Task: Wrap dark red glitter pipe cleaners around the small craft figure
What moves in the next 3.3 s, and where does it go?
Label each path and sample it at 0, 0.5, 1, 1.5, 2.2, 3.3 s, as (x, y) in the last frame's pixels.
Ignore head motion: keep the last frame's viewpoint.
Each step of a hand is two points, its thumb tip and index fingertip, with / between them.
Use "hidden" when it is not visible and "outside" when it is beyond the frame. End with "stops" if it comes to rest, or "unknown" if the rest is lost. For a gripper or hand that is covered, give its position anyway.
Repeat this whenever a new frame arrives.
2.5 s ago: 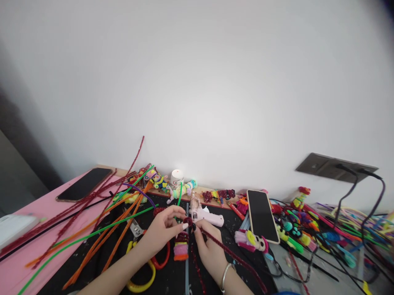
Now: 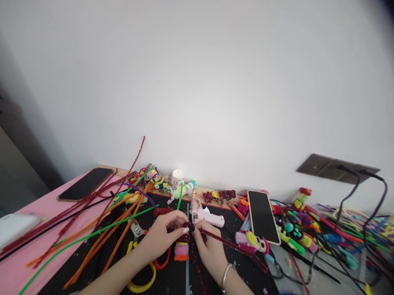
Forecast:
dark red glitter pipe cleaner: (222, 239) (222, 239) (220, 219) (216, 214) (215, 212) (206, 209)

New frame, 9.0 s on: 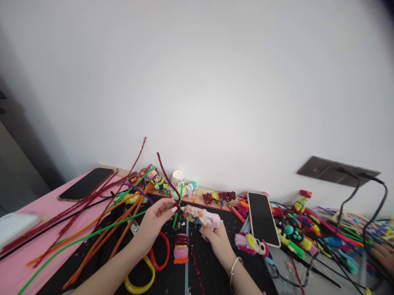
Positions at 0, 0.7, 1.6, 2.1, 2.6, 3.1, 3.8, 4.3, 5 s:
dark red glitter pipe cleaner: (171, 184) (166, 185) (174, 189) (214, 218) (217, 225) (217, 247) (207, 254) stops
left hand: (178, 207)/(175, 204) (177, 207)/(173, 204) (181, 218)/(181, 216) (185, 231)/(192, 236) (187, 226)/(186, 223) (185, 222)/(183, 217) (185, 222)/(183, 216) (185, 222)/(182, 216) (187, 224)/(182, 215)

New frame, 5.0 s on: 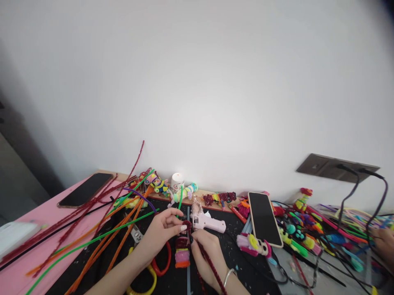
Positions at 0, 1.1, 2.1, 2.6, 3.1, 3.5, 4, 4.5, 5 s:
dark red glitter pipe cleaner: (207, 257) (209, 255) (210, 256) (210, 254) (211, 254) (209, 253) (210, 254) (217, 250) (217, 250)
left hand: (188, 227)/(182, 218) (190, 231)/(183, 219) (188, 234)/(184, 221) (189, 235)/(186, 222) (188, 236)/(186, 222) (186, 236)/(185, 222) (186, 237)/(184, 222) (188, 236)/(186, 223) (186, 226)/(184, 218)
right hand: (193, 238)/(189, 251) (194, 236)/(190, 249) (196, 235)/(190, 247) (197, 235)/(192, 247) (196, 233)/(192, 247) (194, 232)/(183, 240) (191, 232)/(179, 234) (191, 229)/(183, 242) (192, 228)/(183, 235)

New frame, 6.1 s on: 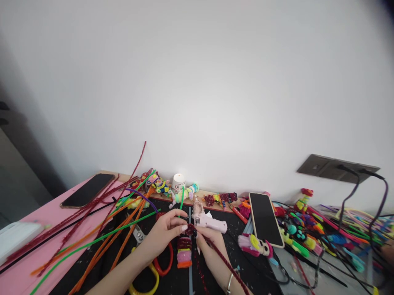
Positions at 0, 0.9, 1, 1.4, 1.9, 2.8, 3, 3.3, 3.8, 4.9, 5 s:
dark red glitter pipe cleaner: (218, 251) (218, 251) (218, 250) (218, 252) (215, 253) (222, 240) (223, 240) (223, 237) stops
left hand: (190, 226)/(187, 218) (190, 227)/(188, 220) (190, 226)/(188, 219) (189, 233)/(189, 220) (188, 235)/(191, 224) (188, 234)/(189, 221) (188, 235)/(189, 222) (189, 235)/(190, 227) (190, 235)/(188, 221) (180, 211)/(180, 208) (178, 210)/(179, 206)
right hand: (193, 230)/(183, 234) (193, 231)/(184, 237) (194, 230)/(184, 235) (192, 230)/(183, 236) (192, 231)/(184, 235) (198, 228)/(196, 241) (198, 228)/(196, 242) (199, 226)/(197, 241) (201, 225)/(200, 242) stops

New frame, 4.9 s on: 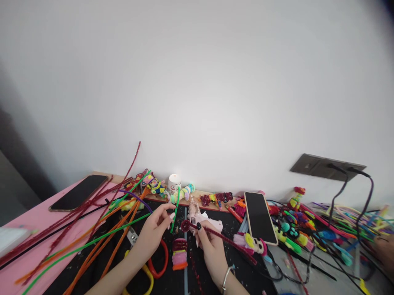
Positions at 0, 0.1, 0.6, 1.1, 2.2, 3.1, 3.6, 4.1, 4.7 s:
left hand: (175, 212)/(175, 209) (173, 211)/(175, 206) (174, 212)/(175, 208) (176, 217)/(172, 206) (179, 219)/(173, 207) (177, 217)/(169, 203) (175, 211)/(167, 203) (174, 212)/(166, 202) (171, 211)/(165, 201)

